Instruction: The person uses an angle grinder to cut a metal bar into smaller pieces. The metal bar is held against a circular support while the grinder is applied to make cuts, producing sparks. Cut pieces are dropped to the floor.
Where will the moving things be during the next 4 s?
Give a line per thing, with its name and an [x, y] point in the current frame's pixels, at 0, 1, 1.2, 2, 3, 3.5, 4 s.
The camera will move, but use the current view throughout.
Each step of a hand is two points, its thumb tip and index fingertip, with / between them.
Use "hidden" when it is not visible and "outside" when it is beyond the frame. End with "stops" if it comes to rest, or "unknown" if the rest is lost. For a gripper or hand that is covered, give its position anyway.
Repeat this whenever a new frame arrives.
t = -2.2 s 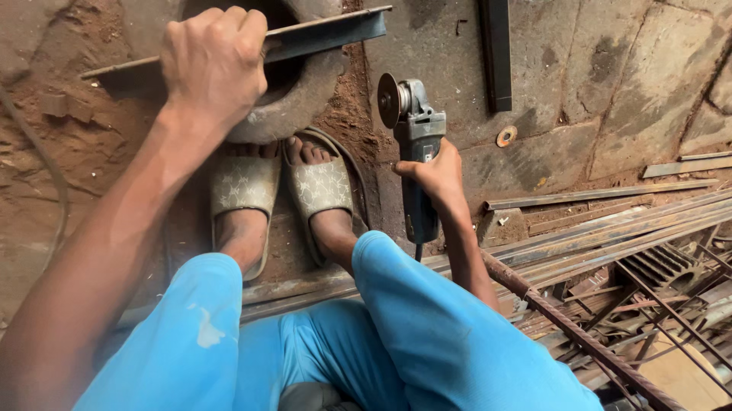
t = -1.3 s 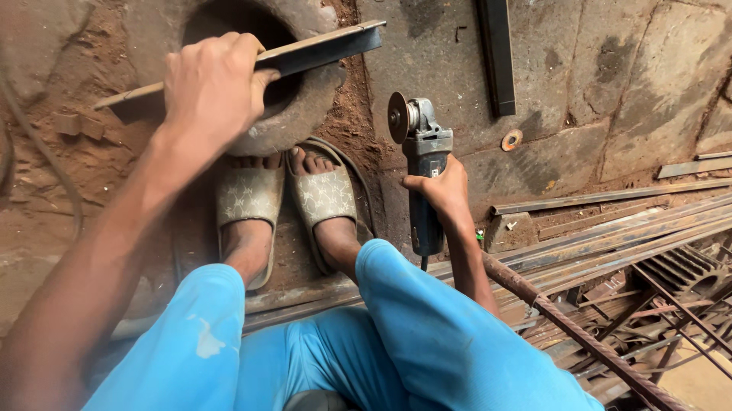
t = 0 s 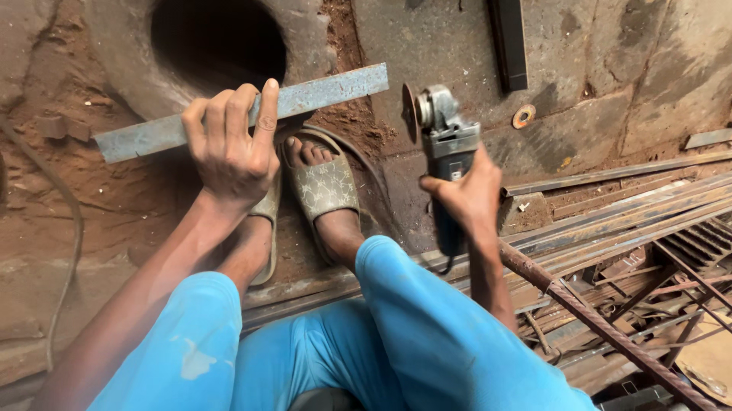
angle grinder: [450, 166] [451, 186] [458, 181] [442, 184] [454, 195] [453, 199] [461, 208]
steel angle bar: [242, 112] [234, 126] [242, 126] [258, 123] outside outside outside
steel angle bar: [511, 40] [511, 40] [511, 40] [511, 40] [511, 40] [511, 40] [485, 17]
left hand: [261, 122]/[268, 81] [283, 130]/[266, 88] [292, 142]/[270, 89] [324, 152]/[275, 103] outside outside [491, 6]/[497, 2]
right hand: [427, 180]/[456, 150] [430, 201]/[446, 177] [436, 197]/[446, 180] [422, 198]/[425, 193] [440, 201]/[443, 197] [433, 205]/[439, 202] [444, 204]/[449, 207]

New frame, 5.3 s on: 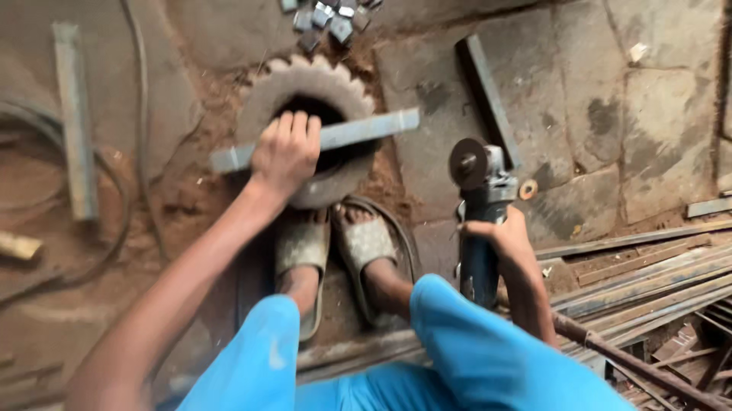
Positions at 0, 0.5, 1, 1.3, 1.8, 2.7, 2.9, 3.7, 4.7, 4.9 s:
angle grinder: [485, 215] [448, 207] [441, 196] [441, 194] [441, 192] [441, 189] [443, 187] [442, 184] stops
steel angle bar: [317, 139] [302, 153] stops
left hand: [306, 132]/[306, 129] [298, 147]/[296, 140] stops
right hand: [463, 223]/[468, 205] [433, 218]/[446, 197] [425, 210]/[443, 188] [425, 207]/[441, 184] [423, 207]/[440, 183] [421, 204]/[439, 183] [422, 204]/[435, 185] [422, 201]/[435, 185] [419, 198]/[431, 178] [419, 196]/[429, 179]

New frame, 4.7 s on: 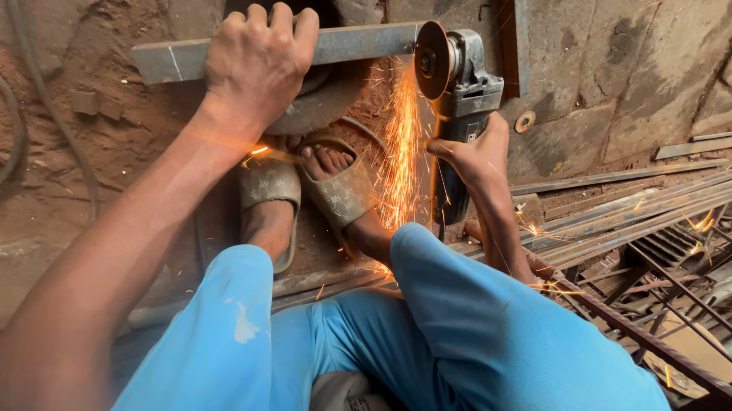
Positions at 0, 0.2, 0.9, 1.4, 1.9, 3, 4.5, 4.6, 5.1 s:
angle grinder: [461, 126] [461, 124] [462, 118] [460, 122] [465, 120] [465, 110] [464, 112] [466, 113] [453, 140]
steel angle bar: [284, 51] [283, 51] [286, 45] [285, 45] [291, 51] [289, 41] hidden [300, 40] [291, 28]
right hand: [431, 143]/[451, 119] [431, 140]/[449, 120] [431, 135]/[446, 111] [430, 140]/[447, 122] [430, 134]/[451, 109] [434, 132]/[452, 111] [434, 133]/[458, 113] [435, 135]/[461, 113] [429, 159]/[450, 137]

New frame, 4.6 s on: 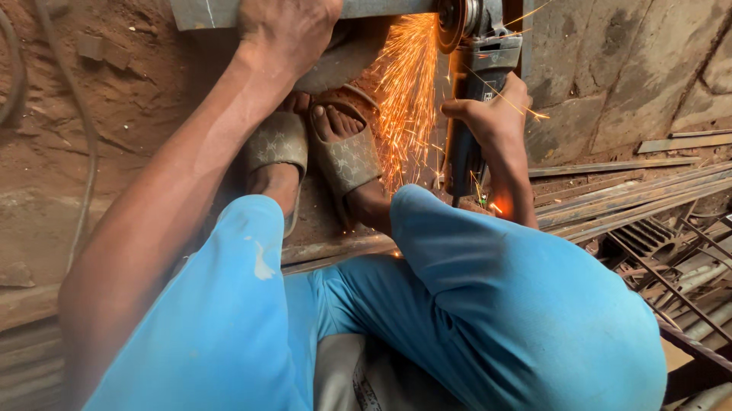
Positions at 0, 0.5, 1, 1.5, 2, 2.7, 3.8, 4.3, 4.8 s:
angle grinder: [479, 85] [464, 114] [478, 124] [469, 127] [484, 110] [482, 87] stops
steel angle bar: [320, 6] outside outside [321, 0] [323, 5] [316, 8] stops
left hand: outside/[312, 11] outside outside outside outside outside outside stops
right hand: [449, 106]/[473, 86] [440, 132]/[460, 112] [456, 140]/[473, 118] [450, 144]/[464, 125] [456, 128]/[472, 105] [454, 108]/[470, 84] [450, 102]/[467, 76] stops

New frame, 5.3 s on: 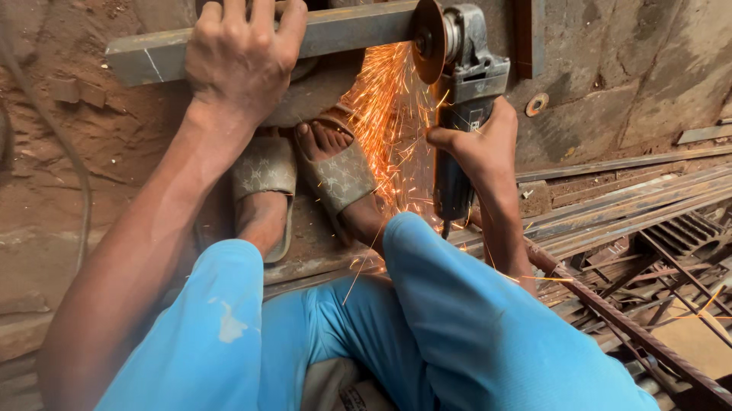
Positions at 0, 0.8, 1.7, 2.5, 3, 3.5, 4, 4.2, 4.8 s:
angle grinder: [467, 111] [467, 155] [471, 153] [469, 151] [468, 154] [466, 155] [471, 155] [470, 155] [467, 160]
steel angle bar: [271, 41] [274, 32] [276, 34] [278, 26] [278, 29] [282, 31] [286, 36] [285, 34] outside
left hand: [258, 18]/[273, 4] [254, 25]/[268, 23] [256, 28]/[267, 14] [268, 40]/[270, 18] [268, 40]/[274, 16] [271, 46]/[276, 19] [263, 41]/[282, 12] [266, 46]/[277, 22] outside
right hand: [433, 132]/[452, 110] [442, 170]/[461, 152] [445, 164]/[466, 150] [444, 164]/[462, 147] [441, 167]/[459, 148] stops

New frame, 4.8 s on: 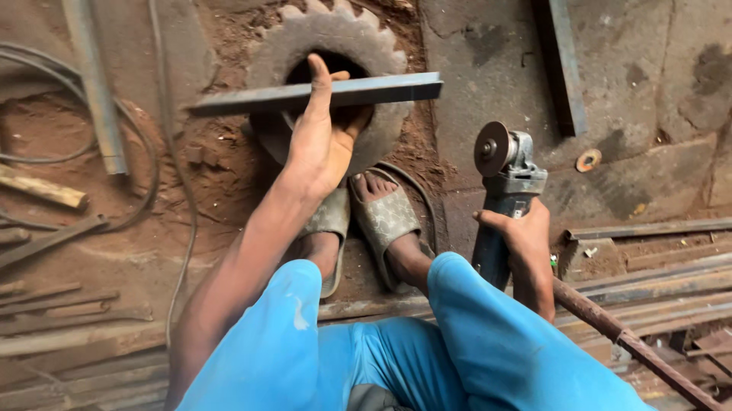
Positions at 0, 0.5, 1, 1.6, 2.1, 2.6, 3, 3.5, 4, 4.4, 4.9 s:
angle grinder: [506, 203] [523, 197] [520, 199] [508, 171] [499, 164] [495, 161] stops
steel angle bar: [317, 94] [318, 104] [320, 115] [333, 110] stops
left hand: [311, 67]/[347, 75] [341, 135]/[314, 101] [341, 114]/[332, 99] [374, 120]/[337, 105] [376, 120]/[336, 105] [375, 114]/[336, 107] [365, 102]/[337, 107] [351, 99]/[336, 106] [339, 98]/[336, 103] [350, 102]/[341, 99] [371, 112]/[342, 104]
right hand: [480, 213]/[498, 198] [496, 210]/[510, 198] [494, 210]/[508, 195] [481, 192]/[493, 164] [473, 184]/[487, 152] [467, 183]/[485, 153] [467, 182]/[485, 154] [469, 183]/[484, 155] [467, 181]/[488, 158] [466, 177]/[483, 151] [466, 177]/[478, 158]

